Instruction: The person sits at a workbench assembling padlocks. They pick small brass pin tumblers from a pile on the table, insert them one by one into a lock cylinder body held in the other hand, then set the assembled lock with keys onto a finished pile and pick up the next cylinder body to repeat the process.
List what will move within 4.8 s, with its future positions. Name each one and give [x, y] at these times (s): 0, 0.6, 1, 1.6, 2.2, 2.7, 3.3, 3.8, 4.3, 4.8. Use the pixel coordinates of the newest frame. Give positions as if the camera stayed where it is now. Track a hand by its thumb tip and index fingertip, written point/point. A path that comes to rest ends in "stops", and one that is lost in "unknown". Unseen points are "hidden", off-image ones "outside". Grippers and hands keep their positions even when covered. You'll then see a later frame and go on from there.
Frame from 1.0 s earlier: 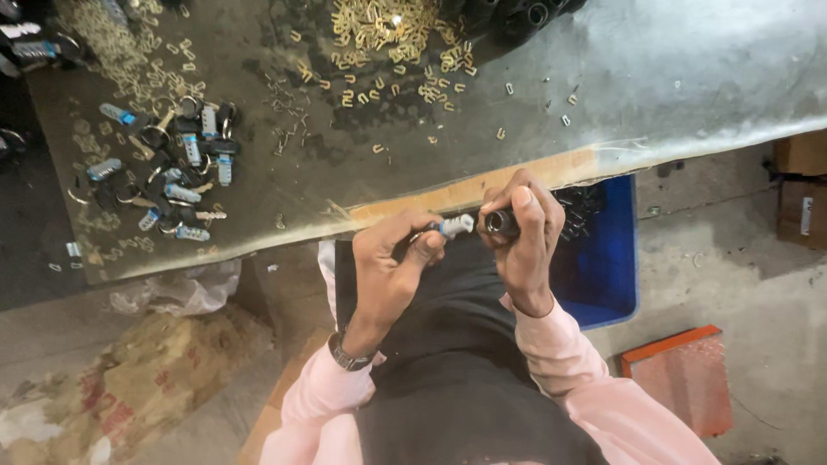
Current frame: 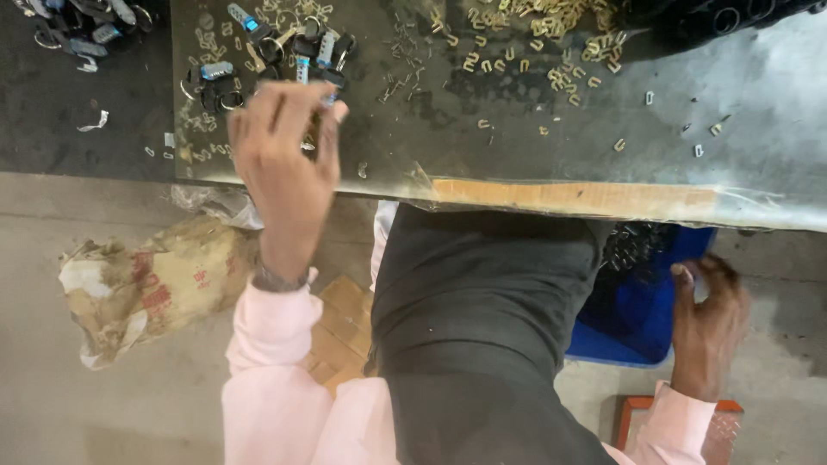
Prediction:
silver and blue lock cylinder with keys: [329, 93] [538, 204] [604, 273] [522, 235] [524, 246] [519, 246] [521, 239] [522, 234] [557, 280] [555, 287]
left hand: [356, 107]/[343, 96] [485, 206]/[481, 180] [462, 224]/[458, 169] [495, 235]/[498, 220] [507, 249]/[511, 221] [510, 250]/[500, 238] [484, 219]/[488, 204] [512, 246]/[517, 227] [507, 209]/[510, 194] [498, 270]/[501, 263]
right hand: [691, 264]/[693, 262] [571, 197]/[518, 192] [593, 266]/[559, 266] [517, 247]/[529, 230] [515, 262]/[531, 246] [529, 240]/[536, 232] [527, 226]/[542, 214] [514, 253]/[531, 224] [541, 286]/[540, 269] [540, 296]/[549, 279]

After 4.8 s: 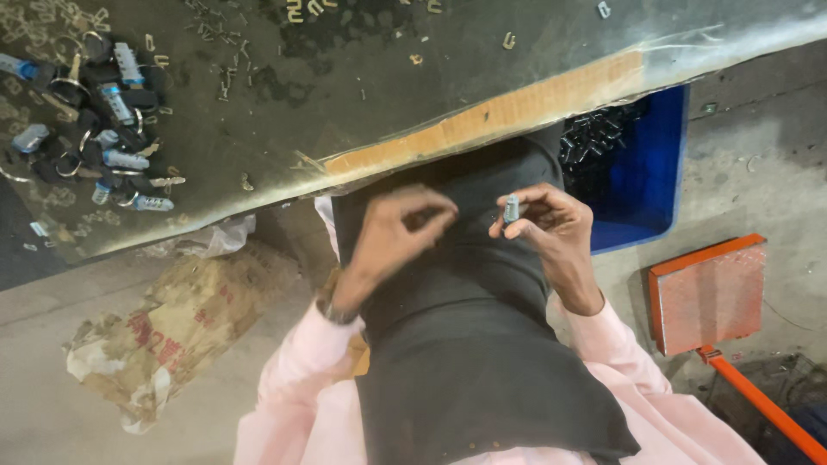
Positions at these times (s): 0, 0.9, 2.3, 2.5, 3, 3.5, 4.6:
silver and blue lock cylinder with keys: [512, 209] [466, 194] [457, 206] [438, 218] [409, 189] [417, 169] [417, 148]
black lock housing: hidden hidden hidden hidden outside [621, 6] [517, 97]
left hand: [449, 214]/[449, 204] [440, 198]/[434, 185] [452, 216]/[450, 187] [444, 233]/[436, 204] [425, 202]/[423, 177] [407, 178]/[427, 155] [408, 161]/[423, 160]
right hand: [502, 223]/[505, 201] [491, 184]/[471, 190] [466, 202]/[476, 197] [508, 144]/[515, 117] outside outside [547, 68]/[536, 74]

